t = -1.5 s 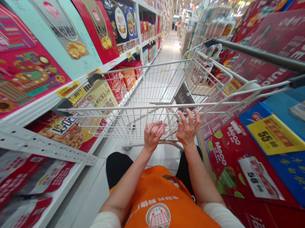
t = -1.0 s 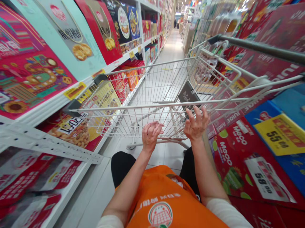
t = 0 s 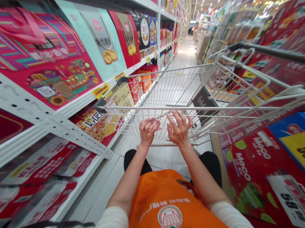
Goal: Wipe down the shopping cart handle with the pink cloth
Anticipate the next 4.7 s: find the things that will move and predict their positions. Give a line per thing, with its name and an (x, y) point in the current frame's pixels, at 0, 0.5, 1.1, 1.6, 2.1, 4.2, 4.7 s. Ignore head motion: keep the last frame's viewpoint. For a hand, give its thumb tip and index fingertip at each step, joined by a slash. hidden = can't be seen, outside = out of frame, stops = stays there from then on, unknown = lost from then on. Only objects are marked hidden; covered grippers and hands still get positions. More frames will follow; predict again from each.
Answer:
pink cloth: (151, 124) (140, 122) (132, 123) (116, 119) (107, 117) (115, 128) (119, 129)
metal shopping cart: (181, 101) (177, 101) (175, 103) (177, 102) (175, 102) (171, 106) (173, 105)
left hand: (157, 127)/(158, 124) (144, 125)/(147, 123) (134, 125)/(137, 122) (124, 120)/(123, 116) (115, 118)/(112, 113) (121, 128)/(121, 127) unknown
right hand: (169, 125)/(167, 115) (166, 124)/(164, 114) (164, 124)/(164, 115) (152, 126)/(150, 117) (140, 129)/(133, 118) (142, 133)/(140, 124) (147, 135)/(143, 125)

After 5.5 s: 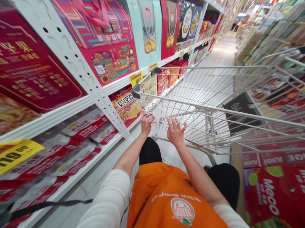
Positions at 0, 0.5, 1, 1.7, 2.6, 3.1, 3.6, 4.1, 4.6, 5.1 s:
pink cloth: (149, 118) (152, 118) (152, 119) (162, 123) (167, 123) (172, 127) (175, 129) (179, 132) (186, 130) (193, 132)
metal shopping cart: (206, 103) (206, 105) (206, 105) (207, 104) (207, 104) (208, 103) (210, 102) (210, 102) (211, 102) (214, 100)
left hand: (152, 120)/(153, 119) (157, 119)/(156, 118) (158, 122)/(157, 121) (165, 126)/(167, 124) (172, 127)/(172, 125) (175, 130)/(176, 128) (177, 131)/(179, 130) (181, 133)/(184, 132) (186, 132)/(189, 130) (194, 134)/(198, 134)
right hand: (170, 129)/(168, 118) (171, 130)/(169, 120) (172, 131)/(170, 122) (178, 133)/(177, 126) (187, 134)/(189, 127) (192, 134)/(193, 127) (194, 135)/(193, 127) (197, 137)/(195, 127) (210, 140)/(210, 132) (215, 142)/(216, 134)

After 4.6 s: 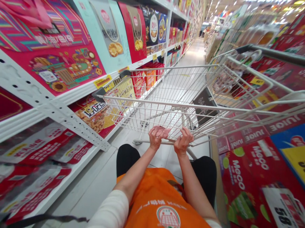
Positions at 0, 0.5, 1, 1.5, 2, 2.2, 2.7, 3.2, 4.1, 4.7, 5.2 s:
pink cloth: (161, 132) (168, 132) (174, 130) (181, 131) (183, 133) (187, 133) (198, 133) (200, 133) (190, 138) (168, 135) (156, 132)
metal shopping cart: (177, 101) (179, 99) (181, 99) (182, 98) (185, 97) (185, 96) (188, 95) (190, 94) (186, 96) (183, 96) (182, 96)
left hand: (162, 133)/(164, 131) (169, 134)/(173, 133) (173, 132)/(178, 131) (180, 133)/(185, 133) (183, 135)/(187, 134) (185, 134)/(191, 134) (197, 138)/(203, 138) (200, 138)/(206, 137) (191, 143)/(195, 142) (170, 140)/(174, 139) (158, 136)/(162, 136)
right hand: (182, 137)/(180, 130) (186, 138)/(185, 131) (193, 140)/(194, 133) (197, 141)/(198, 134) (202, 142)/(205, 135) (205, 143)/(207, 136) (209, 144)/(212, 138) (217, 148)/(220, 141) (211, 147)/(213, 140) (189, 133)/(193, 129) (191, 130)/(197, 127)

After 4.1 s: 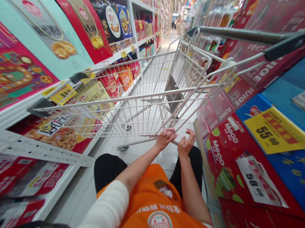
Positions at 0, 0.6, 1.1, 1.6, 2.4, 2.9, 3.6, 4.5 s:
pink cloth: (169, 132) (146, 136) (134, 135) (146, 133) (133, 135) (134, 134) (119, 138) (94, 146)
metal shopping cart: (152, 91) (147, 93) (148, 93) (148, 93) (148, 94) (146, 96) (148, 96) (148, 97)
left hand: (171, 137)/(174, 135) (150, 140)/(153, 138) (137, 139)/(141, 137) (148, 139)/(151, 137) (137, 140)/(139, 138) (136, 139)/(138, 137) (123, 141)/(123, 140) (97, 145)/(97, 140)
right hand: (186, 138)/(186, 131) (162, 129)/(165, 124) (165, 125)/(170, 121) (166, 124)/(172, 120) (167, 124)/(174, 119) (139, 136)/(137, 130) (143, 136)/(140, 133) (149, 136)/(146, 134)

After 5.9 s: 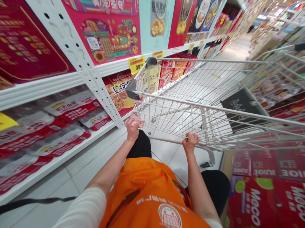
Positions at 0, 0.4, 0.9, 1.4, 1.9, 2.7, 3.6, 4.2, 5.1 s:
pink cloth: (136, 120) (138, 126) (135, 121) (136, 121) (139, 123) (132, 137) (147, 151) (140, 113) (151, 91)
metal shopping cart: (205, 102) (204, 103) (203, 104) (205, 106) (204, 106) (202, 105) (202, 105) (208, 105) (213, 104)
left hand: (137, 124)/(138, 122) (142, 131)/(140, 125) (137, 123)/(135, 119) (138, 127)/(133, 119) (140, 127)/(137, 121) (132, 137)/(130, 129) (147, 161)/(150, 142) (145, 120)/(139, 104) (155, 92)/(159, 92)
right hand: (188, 139)/(185, 137) (188, 140)/(186, 137) (190, 141)/(188, 139) (195, 143)/(193, 140) (196, 140)/(204, 135) (144, 144)/(151, 135) (154, 137)/(143, 138) (167, 113)/(169, 116) (197, 122)/(198, 135)

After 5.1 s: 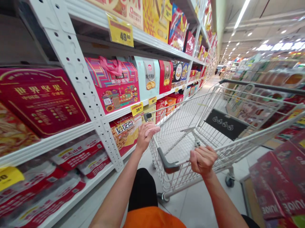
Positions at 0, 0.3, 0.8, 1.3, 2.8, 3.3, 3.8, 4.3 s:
pink cloth: (152, 130) (167, 150) (159, 131) (153, 132) (186, 148) (187, 154) (195, 166) (201, 174)
metal shopping cart: (203, 133) (200, 133) (198, 129) (198, 128) (200, 127) (201, 129) (200, 128) (199, 128)
left hand: (156, 131)/(158, 129) (172, 150)/(177, 146) (163, 132)/(162, 124) (158, 132)/(155, 127) (189, 156)/(190, 151) (189, 161)/(192, 154) (199, 175)/(201, 170) (208, 184)/(210, 182)
right hand: (192, 151)/(197, 163) (191, 159)/(189, 160) (188, 156)/(191, 158) (201, 155)/(201, 163) (233, 163)/(207, 146) (233, 165)/(207, 147) (233, 167)/(205, 147) (233, 168)/(204, 148)

